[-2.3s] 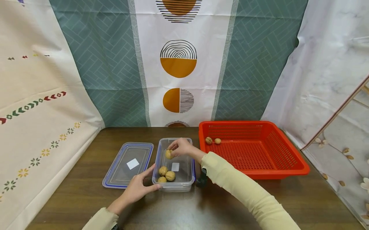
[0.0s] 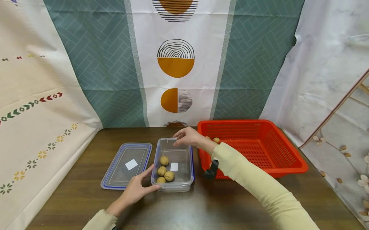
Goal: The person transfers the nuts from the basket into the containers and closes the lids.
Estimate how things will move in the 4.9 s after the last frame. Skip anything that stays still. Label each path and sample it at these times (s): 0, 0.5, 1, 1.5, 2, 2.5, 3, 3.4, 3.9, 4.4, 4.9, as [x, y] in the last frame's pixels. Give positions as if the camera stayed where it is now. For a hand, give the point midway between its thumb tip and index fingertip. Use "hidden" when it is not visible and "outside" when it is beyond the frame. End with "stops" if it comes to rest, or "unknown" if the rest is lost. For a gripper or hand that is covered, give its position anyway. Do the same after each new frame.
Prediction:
small tan walnut: [216, 140] [216, 140] [216, 140] [216, 140] [216, 141] [217, 143] [218, 144] [219, 138] [215, 130] [197, 135] [180, 153]
right hand: [172, 141] [191, 132] [206, 129] [213, 134] [214, 141] [214, 143] [217, 144] [218, 139] [213, 130] [195, 136] [178, 155]

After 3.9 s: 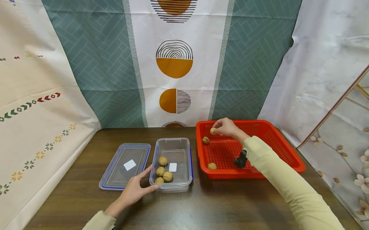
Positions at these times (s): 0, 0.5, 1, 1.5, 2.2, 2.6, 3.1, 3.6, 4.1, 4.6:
small tan walnut: [213, 131] [196, 136] [178, 154] [179, 159] [180, 166] stops
right hand: [212, 131] [193, 137] [176, 155] [173, 161] [179, 149] [191, 139] [203, 133] [206, 138] [205, 143] [205, 144]

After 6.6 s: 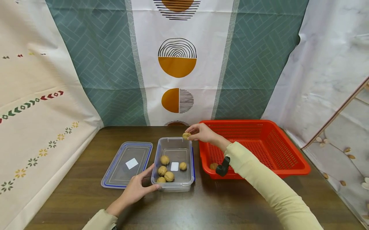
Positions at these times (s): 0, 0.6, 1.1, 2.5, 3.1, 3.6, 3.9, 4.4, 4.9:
darker brown walnut: [186, 136] [171, 152] [168, 161] [168, 167] stops
right hand: [185, 136] [168, 151] [166, 162] [167, 164] [169, 154] [196, 134] [207, 130] [209, 147] [212, 162]

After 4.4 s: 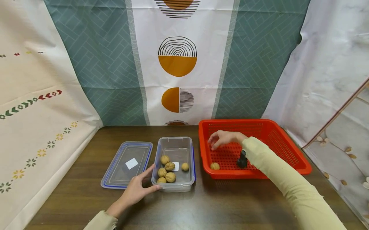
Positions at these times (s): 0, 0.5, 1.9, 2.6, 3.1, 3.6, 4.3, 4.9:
round tan walnut: [214, 166] [214, 166] [217, 158] [216, 146] [212, 139] [197, 138] [180, 145] [173, 150]
right hand: [209, 147] [213, 162] [214, 157] [215, 145] [211, 138] [195, 137] [179, 144] [172, 149]

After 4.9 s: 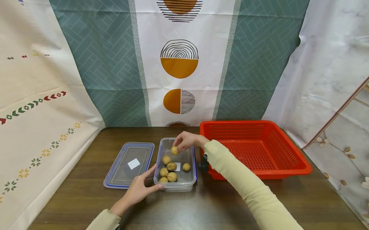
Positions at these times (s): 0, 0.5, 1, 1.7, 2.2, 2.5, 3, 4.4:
round tan walnut: [175, 150] [174, 157] [175, 160] stops
left hand: [157, 175] [158, 175] [158, 175] [157, 175] [156, 175] [149, 168] [131, 158] [116, 167]
right hand: [174, 149] [173, 157] [174, 159] [173, 151] [179, 146] [187, 142] [196, 145] [197, 151]

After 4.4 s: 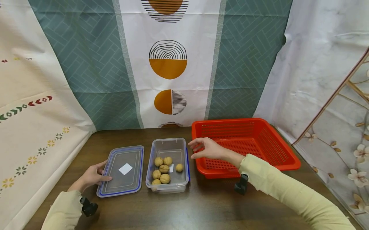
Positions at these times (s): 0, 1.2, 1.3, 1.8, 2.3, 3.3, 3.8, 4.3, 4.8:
clear lid with blue trim: [122, 171] [116, 160] [117, 158] [142, 153] [162, 152] [169, 156] [167, 152] [165, 152] [163, 152]
left hand: [107, 171] [97, 161] [99, 158] [124, 150] [142, 149] [149, 149] [146, 145] [143, 145] [141, 145]
right hand: [188, 152] [189, 152] [189, 151] [189, 151] [187, 146] [189, 146] [188, 145] [188, 142] [187, 146]

